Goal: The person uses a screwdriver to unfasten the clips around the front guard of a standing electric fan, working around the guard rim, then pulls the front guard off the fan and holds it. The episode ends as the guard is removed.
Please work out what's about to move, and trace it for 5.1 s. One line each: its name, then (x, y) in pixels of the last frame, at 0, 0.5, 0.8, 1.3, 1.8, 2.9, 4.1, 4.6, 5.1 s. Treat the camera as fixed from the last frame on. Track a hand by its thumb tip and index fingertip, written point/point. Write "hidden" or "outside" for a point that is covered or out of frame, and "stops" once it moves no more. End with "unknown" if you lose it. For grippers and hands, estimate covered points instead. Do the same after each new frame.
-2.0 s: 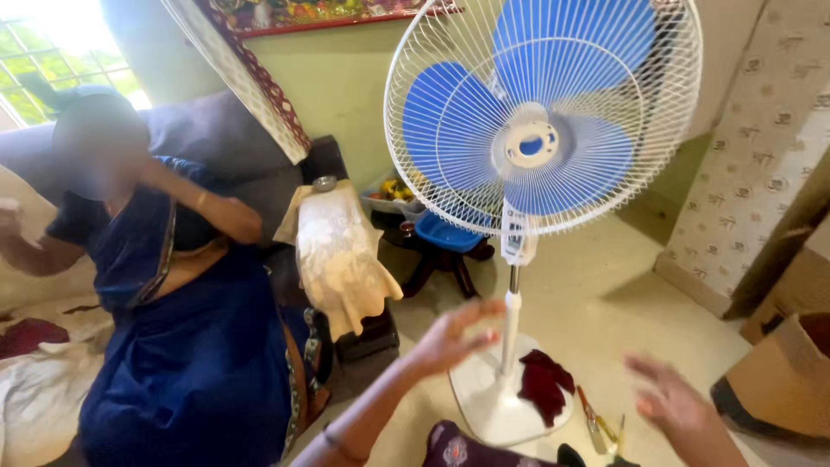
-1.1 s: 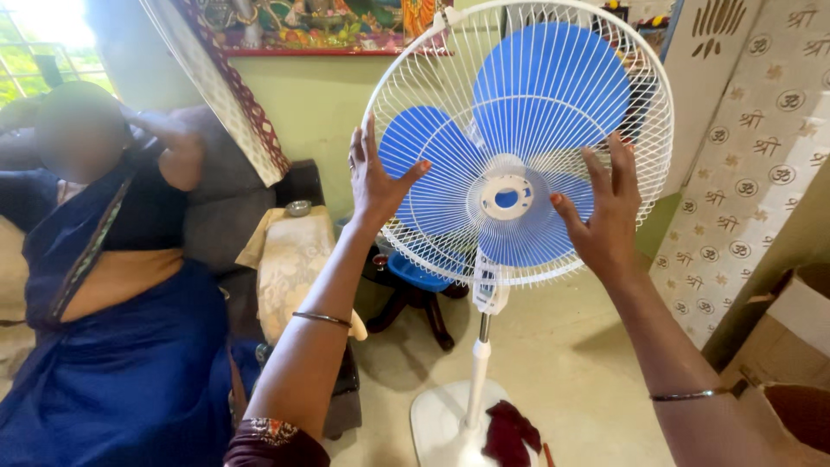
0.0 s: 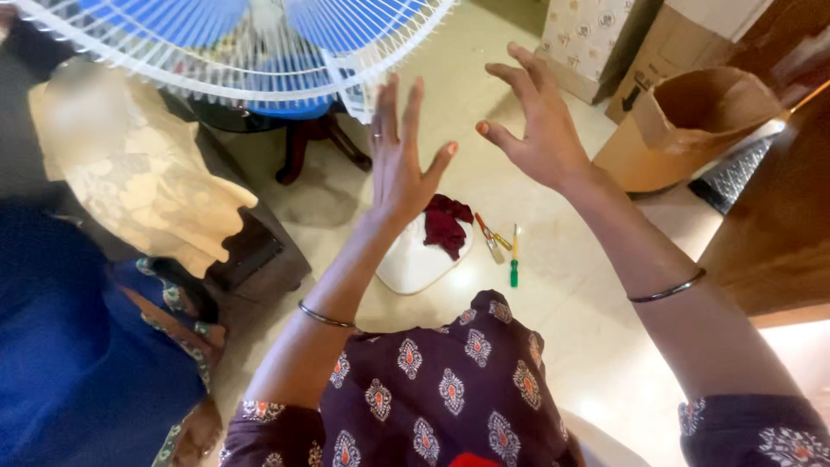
yellow-handled screwdriver: (501, 240) (501, 240) (501, 240) (501, 240) (503, 256) (531, 243) hidden hidden (575, 80)
maroon cloth: (446, 224) (446, 224) (446, 224) (446, 224) (446, 245) (451, 269) (451, 269) (451, 269) hidden
left hand: (454, 147)/(415, 83) (523, 237)/(513, 194) (513, 255)/(506, 216) (494, 286)/(488, 255) (490, 307)/(490, 279) (395, 285)/(373, 269) (414, 161)/(412, 144) (398, 196)/(393, 174) (65, 82)/(82, 52)
right hand: (479, 131)/(492, 69) (517, 212)/(513, 195) (510, 230)/(505, 218) (508, 260)/(504, 254) (516, 296)/(511, 287) (536, 270)/(540, 276) (429, 183)/(426, 168) (434, 195)/(437, 180) (548, 70)/(561, 34)

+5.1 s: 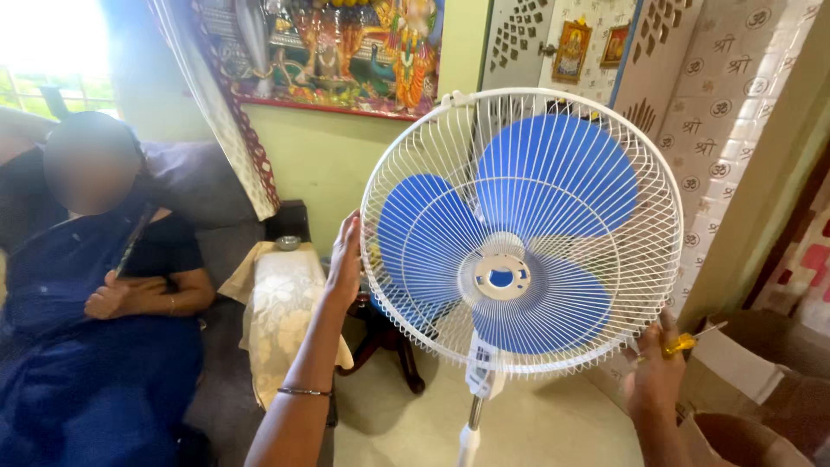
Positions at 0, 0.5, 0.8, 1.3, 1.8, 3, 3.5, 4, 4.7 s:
yellow-handled screwdriver: (683, 342) (697, 319) (740, 250) (556, 83) (520, 78) (524, 76) (526, 76) (525, 79) (529, 84)
left hand: (355, 224)/(359, 213) (398, 173)/(377, 151) (456, 116)/(427, 80) (463, 104)/(461, 96) (461, 107)/(458, 104) (466, 111)/(466, 104) (463, 116)/(460, 120) (464, 163)/(448, 112) (467, 164)/(453, 113)
right hand: (651, 333)/(660, 315) (668, 311)/(660, 302) (699, 241)/(708, 243) (562, 95)/(568, 81) (531, 88)/(527, 66) (530, 89)/(531, 76) (533, 87)/(537, 70) (541, 80)/(534, 80) (540, 84)/(544, 89)

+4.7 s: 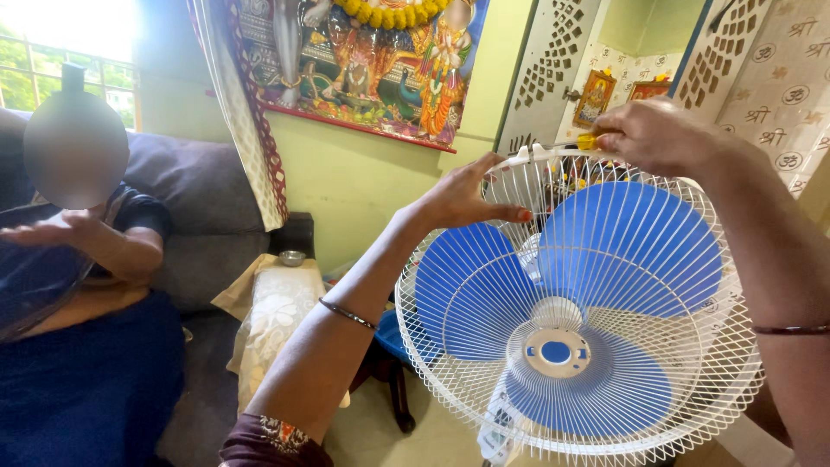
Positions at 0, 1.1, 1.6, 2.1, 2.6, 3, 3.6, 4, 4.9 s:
right hand: (598, 144)/(598, 147) (598, 148)/(595, 135) (601, 151)/(598, 137) (618, 143)/(606, 134) (617, 142)/(595, 133) (613, 146)/(602, 136) (625, 142)/(610, 137) (616, 156)/(609, 138) (603, 152)/(603, 137)

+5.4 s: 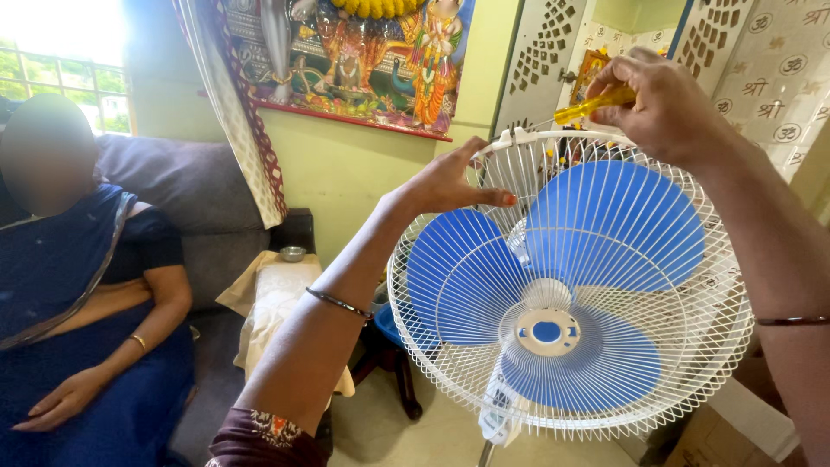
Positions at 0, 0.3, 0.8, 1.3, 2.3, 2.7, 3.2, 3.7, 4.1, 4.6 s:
right hand: (597, 121)/(597, 109) (583, 104)/(593, 102) (588, 127)/(594, 104) (581, 124)/(593, 105) (575, 119)/(587, 107) (579, 129)/(579, 112) (575, 134)/(579, 118) (571, 132)/(579, 112) (563, 133)/(574, 113) (566, 130)/(572, 98)

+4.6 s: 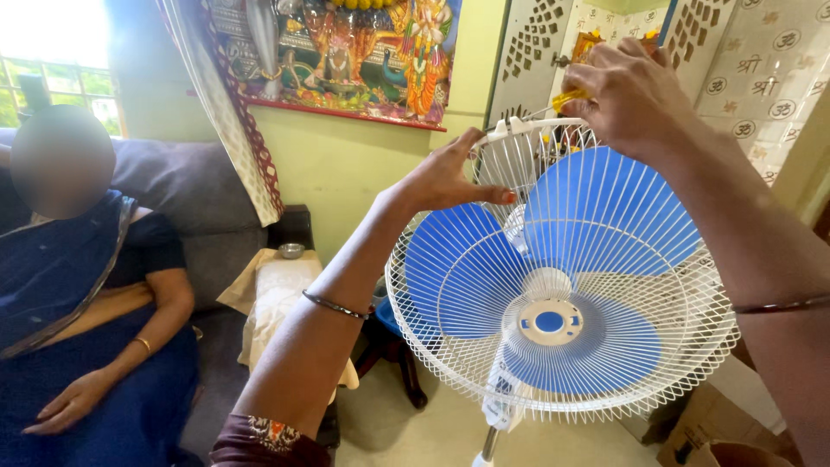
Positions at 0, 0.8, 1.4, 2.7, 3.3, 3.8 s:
left hand: (510, 205)/(478, 131) (514, 206)/(477, 129) (514, 205)/(482, 134) (500, 208)/(477, 136) (501, 203)/(475, 135) (489, 138)/(489, 121)
right hand: (563, 117)/(568, 84) (569, 107)/(577, 92) (594, 118)/(578, 107) (574, 117)/(574, 101) (572, 120)/(569, 108) (558, 113)/(555, 101)

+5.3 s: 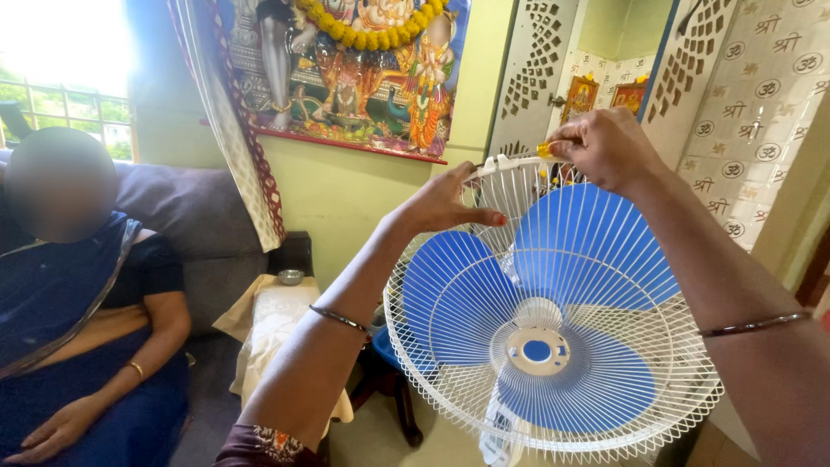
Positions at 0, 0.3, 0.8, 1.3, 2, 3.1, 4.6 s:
right hand: (550, 152)/(550, 145) (548, 147)/(551, 146) (553, 154)/(555, 150) (559, 155)/(567, 165) (560, 153)/(557, 152) (561, 145)/(571, 145) (557, 157)/(564, 141)

